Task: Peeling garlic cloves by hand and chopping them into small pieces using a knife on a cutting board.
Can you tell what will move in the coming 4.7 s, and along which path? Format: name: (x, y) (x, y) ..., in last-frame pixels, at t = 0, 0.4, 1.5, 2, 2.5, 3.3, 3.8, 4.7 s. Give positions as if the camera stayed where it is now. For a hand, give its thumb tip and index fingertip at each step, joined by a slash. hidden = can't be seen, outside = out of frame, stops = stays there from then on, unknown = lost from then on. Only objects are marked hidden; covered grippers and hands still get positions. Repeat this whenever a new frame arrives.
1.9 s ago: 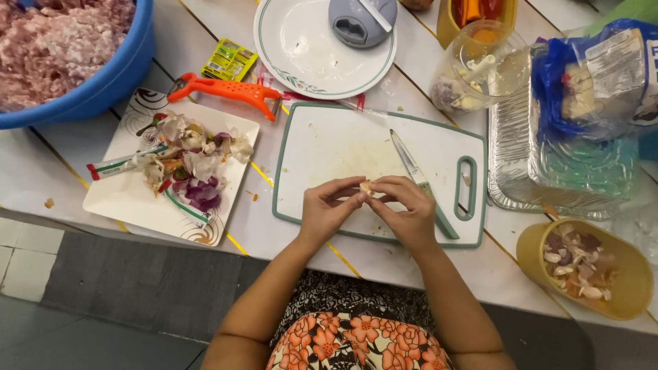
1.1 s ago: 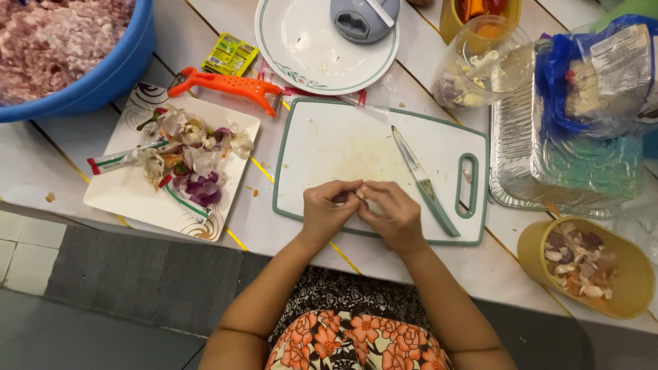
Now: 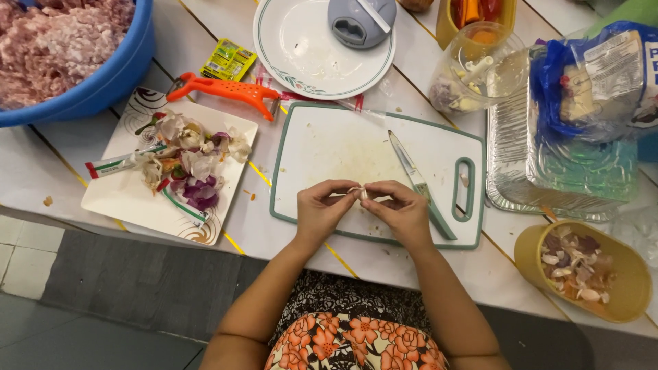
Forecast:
plump garlic clove: (363, 194) (360, 193) (360, 199) (368, 197) (393, 189) (385, 193) (382, 199) (380, 207)
left hand: (361, 194)/(357, 184) (363, 198)/(359, 184) (371, 207)/(364, 190) (365, 204)/(363, 188) (387, 193)/(391, 180) (379, 193)/(383, 179) (382, 206)/(382, 186) (377, 209)/(386, 188)
right hand: (360, 204)/(366, 187) (363, 203)/(365, 188) (366, 193)/(364, 191) (378, 192)/(374, 189) (394, 193)/(402, 183) (413, 190)/(409, 187) (386, 202)/(388, 194) (387, 203)/(383, 204)

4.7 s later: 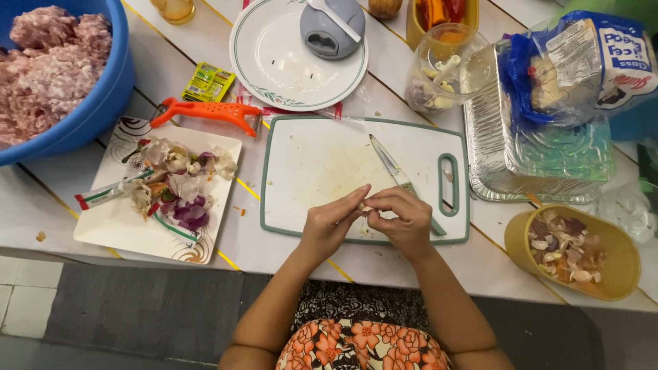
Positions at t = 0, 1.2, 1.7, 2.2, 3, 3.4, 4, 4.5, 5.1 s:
plump garlic clove: (364, 207) (357, 204) (345, 192) (365, 204) (366, 213) (367, 216) (364, 215) (365, 214) (359, 212)
left hand: (362, 209)/(367, 188) (359, 210)/(355, 197) (343, 196)/(343, 186) (368, 216)/(362, 200) (367, 221)/(365, 207) (370, 223)/(367, 209) (366, 220)/(362, 205) (371, 221)/(365, 209) (356, 212)/(356, 200)
right hand: (370, 203)/(366, 204) (374, 194)/(374, 192) (597, 207)/(605, 208) (565, 219)/(566, 213) (371, 215)/(373, 221) (371, 217)/(371, 219) (375, 223)/(373, 216) (368, 214)/(372, 215) (408, 207)/(413, 202)

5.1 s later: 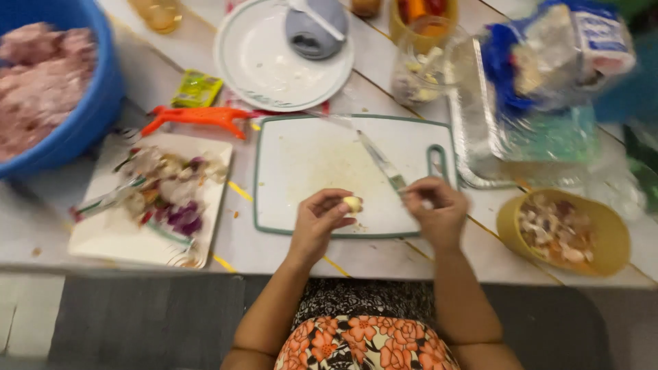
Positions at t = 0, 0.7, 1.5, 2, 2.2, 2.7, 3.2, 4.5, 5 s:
green-handled knife: (396, 180) (396, 180) (365, 211) (366, 218) (366, 219) (351, 208) (362, 217) (338, 200) (361, 206)
plump garlic clove: (353, 203) (328, 188) (331, 194) (329, 187) (329, 186) (326, 184) (328, 183) (330, 183) (334, 184)
left hand: (349, 204)/(350, 192) (326, 194)/(333, 180) (329, 197)/(330, 192) (328, 190)/(326, 188) (327, 188)/(327, 187) (327, 187)/(327, 187) (326, 188)/(325, 187) (323, 189)/(323, 189) (335, 189)/(330, 176)
right hand: (401, 196)/(406, 191) (488, 199)/(483, 194) (378, 232)/(372, 208) (377, 242)/(371, 215) (378, 242)/(370, 214) (365, 224)/(351, 203) (374, 239)/(364, 211) (352, 216)/(336, 197) (371, 227)/(362, 200)

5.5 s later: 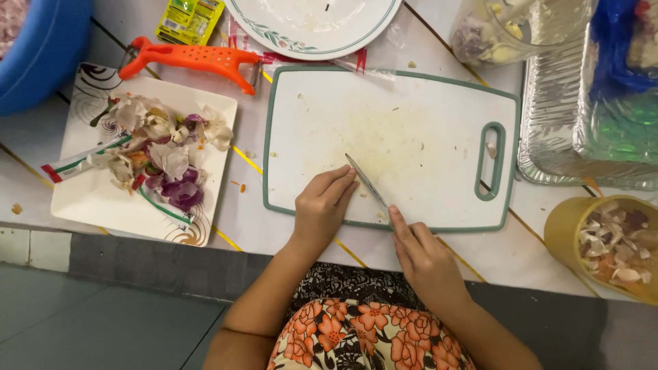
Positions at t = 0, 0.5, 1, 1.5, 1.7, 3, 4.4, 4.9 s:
green-handled knife: (387, 208) (389, 191) (379, 203) (382, 201) (382, 204) (444, 160) (451, 160) (453, 159)
plump garlic clove: (356, 176) (357, 173) (354, 176) (353, 170) (355, 166) (362, 157) (392, 97) hidden
left hand: (355, 180)/(353, 172) (356, 180)/(355, 173) (352, 178)/(351, 176) (353, 176)/(350, 173) (352, 176)/(349, 175) (353, 176)/(369, 163) (415, 105)/(403, 92) outside
right hand: (394, 240)/(392, 211) (399, 222)/(394, 191) (391, 233)/(380, 203) (392, 234)/(389, 204) (392, 234)/(387, 205) (449, 185)/(452, 155) (453, 186)/(457, 153) (452, 179)/(457, 145)

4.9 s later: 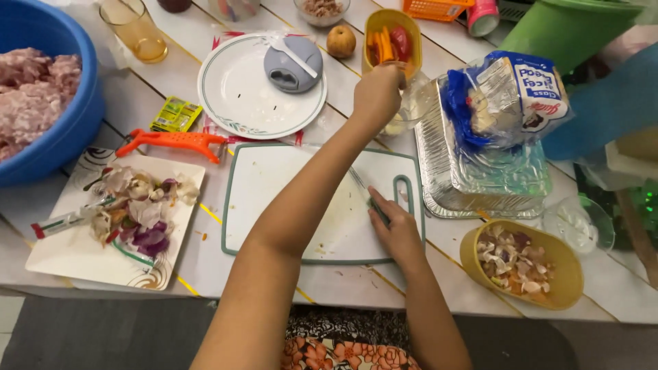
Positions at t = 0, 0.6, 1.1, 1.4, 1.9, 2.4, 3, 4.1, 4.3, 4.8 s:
green-handled knife: (369, 197) (365, 202) (361, 198) (363, 199) (362, 199) (361, 201) (361, 198) (346, 205) stops
small garlic clove: hidden hidden hidden hidden hidden (159, 187) (280, 220) (296, 222) stops
left hand: (387, 92)/(403, 88) (248, 195)/(248, 181) (128, 184)/(133, 166) (126, 185)/(128, 182) (163, 192)/(168, 187) (155, 192)/(157, 193) (282, 226)/(279, 216) (292, 233)/(292, 216) (295, 226)/(297, 213) (298, 231)/(295, 217)
right hand: (371, 212)/(370, 187) (369, 218)/(368, 197) (365, 218)/(366, 194) (366, 217)/(365, 194) (367, 218)/(365, 196) (366, 221)/(364, 196) (364, 220)/(369, 199) (296, 231)/(292, 208) (298, 226)/(297, 207) (297, 232)/(298, 218)

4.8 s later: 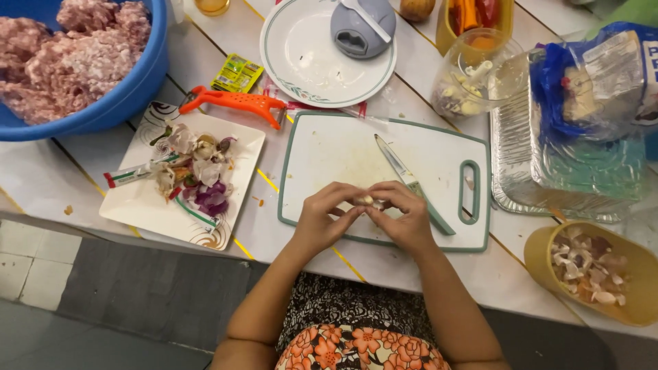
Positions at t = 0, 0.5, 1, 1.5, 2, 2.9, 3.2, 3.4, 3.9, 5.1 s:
small garlic clove: (368, 200) (369, 211) (369, 217) (373, 205) (386, 193) (377, 192) (374, 193) (375, 195) (373, 199) (356, 196)
left hand: (367, 207)/(366, 192) (365, 213)/(364, 204) (366, 212)/(367, 209) (364, 204)/(367, 201) (222, 173)/(208, 160) (374, 205)/(368, 184) (376, 198)/(371, 184) (372, 199)/(371, 185) (370, 200)/(370, 192) (350, 199)/(354, 193)
right hand: (363, 208)/(365, 193) (361, 219)/(363, 204) (356, 225)/(364, 210) (371, 204)/(382, 197) (380, 196)/(389, 184) (373, 206)/(381, 189) (371, 206)/(377, 192) (371, 207)/(379, 194) (369, 207)/(378, 199) (416, 209)/(426, 185)

